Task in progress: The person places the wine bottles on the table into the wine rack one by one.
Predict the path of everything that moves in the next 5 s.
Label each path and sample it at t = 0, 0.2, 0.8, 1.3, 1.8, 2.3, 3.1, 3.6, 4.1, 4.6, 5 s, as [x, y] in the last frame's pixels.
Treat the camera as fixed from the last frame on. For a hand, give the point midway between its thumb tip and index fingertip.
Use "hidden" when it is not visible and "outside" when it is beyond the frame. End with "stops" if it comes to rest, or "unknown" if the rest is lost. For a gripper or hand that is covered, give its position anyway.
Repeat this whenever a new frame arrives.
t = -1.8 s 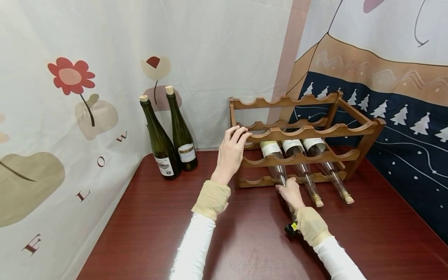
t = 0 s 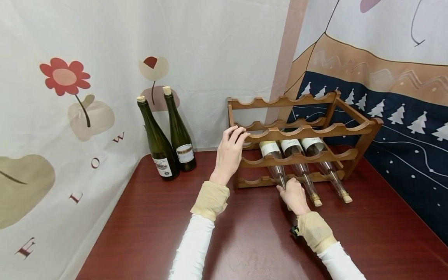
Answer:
right hand: [279, 187] [279, 187] [278, 188] [276, 189] [277, 188] [278, 187] [279, 188] [278, 188] [280, 182] [290, 139] [294, 132]

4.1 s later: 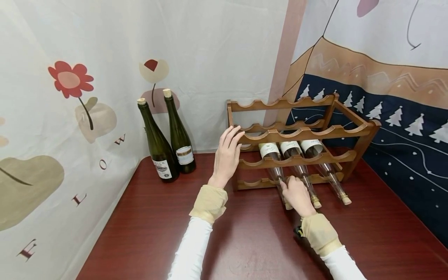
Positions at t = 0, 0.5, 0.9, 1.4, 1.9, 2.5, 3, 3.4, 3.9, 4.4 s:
green wine bottle with picture label: [157, 146] [157, 146] [157, 146] [157, 145] [158, 144] [158, 145] [159, 148] [167, 154] [181, 159] [194, 163]
left hand: [235, 137] [182, 137] [149, 140] [148, 140] [154, 141] [153, 142] [155, 146] [164, 152] [176, 158] [191, 161]
right hand: [279, 183] [290, 141] [293, 134] [295, 132] [295, 132] [295, 132] [295, 132] [295, 132] [294, 132] [279, 136]

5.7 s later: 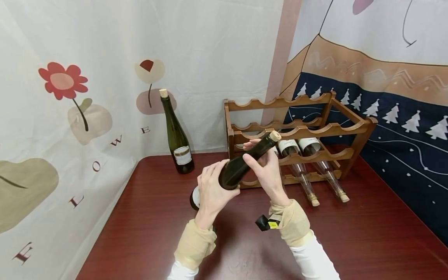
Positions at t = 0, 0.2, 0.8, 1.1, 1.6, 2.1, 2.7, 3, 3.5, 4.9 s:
green wine bottle with picture label: [230, 176] [234, 177] [240, 179] [244, 180] [246, 180] [253, 179] [253, 180] [248, 177] [246, 177] [254, 186]
left hand: [228, 174] [231, 176] [237, 178] [240, 178] [240, 180] [234, 185] [232, 184] [227, 183] [225, 182] [233, 186]
right hand: [242, 148] [245, 148] [256, 152] [263, 155] [276, 158] [289, 159] [287, 158] [276, 158] [281, 179] [279, 186]

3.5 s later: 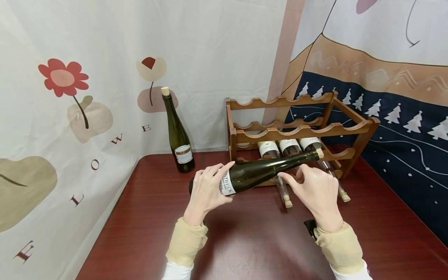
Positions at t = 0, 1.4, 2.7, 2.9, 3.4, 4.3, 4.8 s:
green wine bottle with picture label: [248, 176] [256, 185] [275, 200] [282, 200] [292, 201] [286, 197] [277, 195]
left hand: [227, 181] [235, 185] [245, 177] [238, 159] [235, 136] stops
right hand: [283, 178] [281, 185] [303, 205] [308, 207] [318, 216] [309, 218] [297, 221]

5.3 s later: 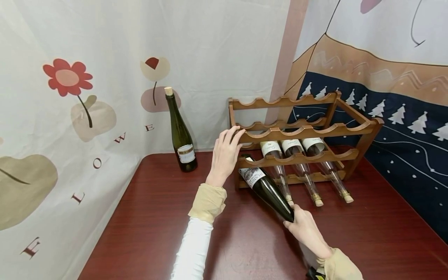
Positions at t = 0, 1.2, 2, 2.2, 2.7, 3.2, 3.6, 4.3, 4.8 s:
green wine bottle with picture label: [267, 189] [254, 176] [252, 169] stops
right hand: [283, 215] [255, 198] [250, 189] [251, 187] [251, 192] stops

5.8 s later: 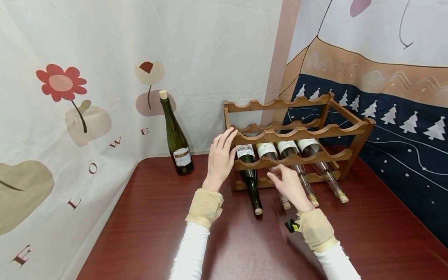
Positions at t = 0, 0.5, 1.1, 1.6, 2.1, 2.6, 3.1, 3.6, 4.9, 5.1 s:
green wine bottle with gold-striped label: [175, 138] [175, 138] [175, 138] [175, 138] [176, 137] [177, 138] [176, 142] [176, 145] [189, 160] [194, 162]
left hand: [230, 139] [193, 131] [168, 125] [166, 123] [169, 126] [170, 126] [170, 129] [171, 134] [187, 152] [192, 154]
right hand: [264, 173] [273, 138] stops

